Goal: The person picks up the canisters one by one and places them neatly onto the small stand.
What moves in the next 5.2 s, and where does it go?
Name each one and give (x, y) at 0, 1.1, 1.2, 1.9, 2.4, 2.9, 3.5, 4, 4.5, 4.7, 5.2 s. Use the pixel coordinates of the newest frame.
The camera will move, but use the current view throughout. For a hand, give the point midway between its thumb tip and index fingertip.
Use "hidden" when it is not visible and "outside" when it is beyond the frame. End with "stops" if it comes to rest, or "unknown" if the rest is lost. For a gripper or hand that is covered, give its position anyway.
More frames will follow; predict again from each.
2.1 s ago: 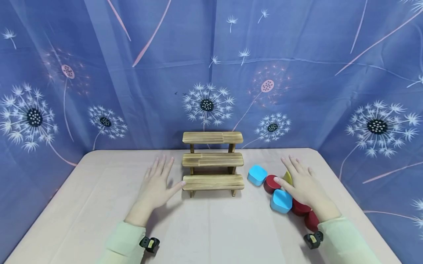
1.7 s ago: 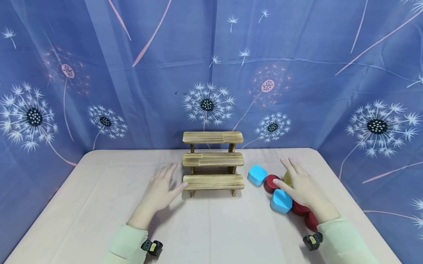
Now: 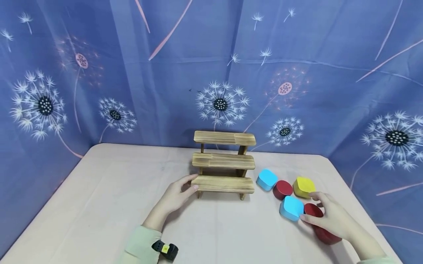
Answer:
round red canister: (313, 213) (313, 214) (314, 212) (316, 205) (314, 199) (307, 192) (290, 180) (280, 173) (276, 170) (275, 168) (270, 159)
right hand: (307, 206) (311, 212) (311, 211) (315, 203) (313, 196) (306, 189) (289, 176) (280, 169) (275, 166) (275, 164) (269, 157)

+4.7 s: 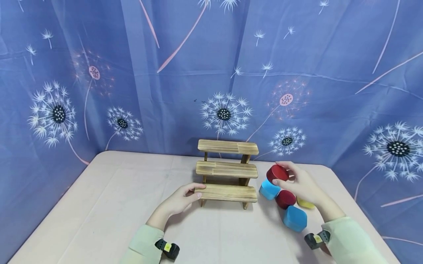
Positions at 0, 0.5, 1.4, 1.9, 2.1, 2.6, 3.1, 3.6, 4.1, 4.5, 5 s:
round red canister: (277, 175) (273, 167) (266, 158) (258, 152) (255, 151) (246, 148) (239, 147) (238, 147) (235, 146) (230, 145) (222, 143)
right hand: (278, 172) (272, 164) (264, 154) (258, 148) (255, 147) (247, 144) (239, 144) (238, 144) (235, 143) (230, 142) (222, 140)

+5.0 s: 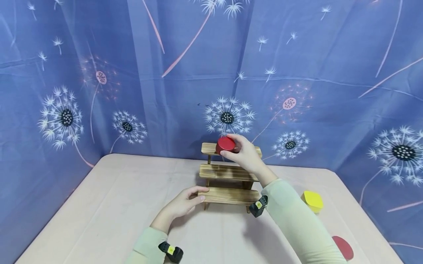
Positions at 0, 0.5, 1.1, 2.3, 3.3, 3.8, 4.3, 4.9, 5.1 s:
round red canister: (225, 146) (221, 144) (215, 143) stops
right hand: (225, 143) (221, 141) (217, 139) (215, 140) (217, 140) (216, 140) (221, 136) (233, 140) (238, 141)

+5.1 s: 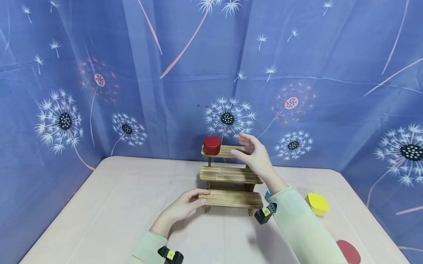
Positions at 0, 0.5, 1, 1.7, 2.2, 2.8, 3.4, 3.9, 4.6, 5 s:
right hand: (238, 142) (247, 147) (256, 152) (266, 161) (276, 165) (286, 171) (291, 180) (297, 184) (299, 189) (299, 192)

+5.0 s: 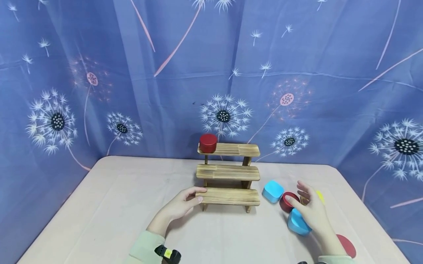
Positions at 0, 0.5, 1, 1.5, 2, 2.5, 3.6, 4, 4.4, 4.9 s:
round red canister: (289, 202) (289, 202) (290, 201) (291, 201) (291, 202) (292, 200) (294, 197) stops
right hand: (295, 188) (293, 190) (291, 194) (292, 198) (293, 199) (293, 197) (296, 193) (298, 192) stops

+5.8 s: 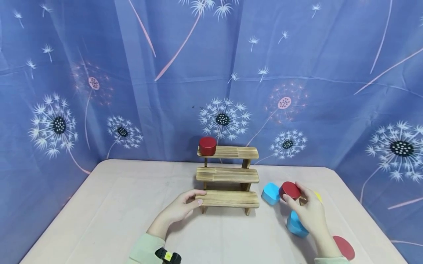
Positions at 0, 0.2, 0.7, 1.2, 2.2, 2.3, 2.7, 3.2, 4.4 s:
round red canister: (290, 192) (289, 189) (287, 184) (283, 177) (272, 164) (271, 163) (269, 160) (263, 155) (249, 146)
right hand: (293, 188) (293, 186) (289, 180) (285, 174) (274, 160) (273, 159) (271, 155) (265, 151) (251, 141)

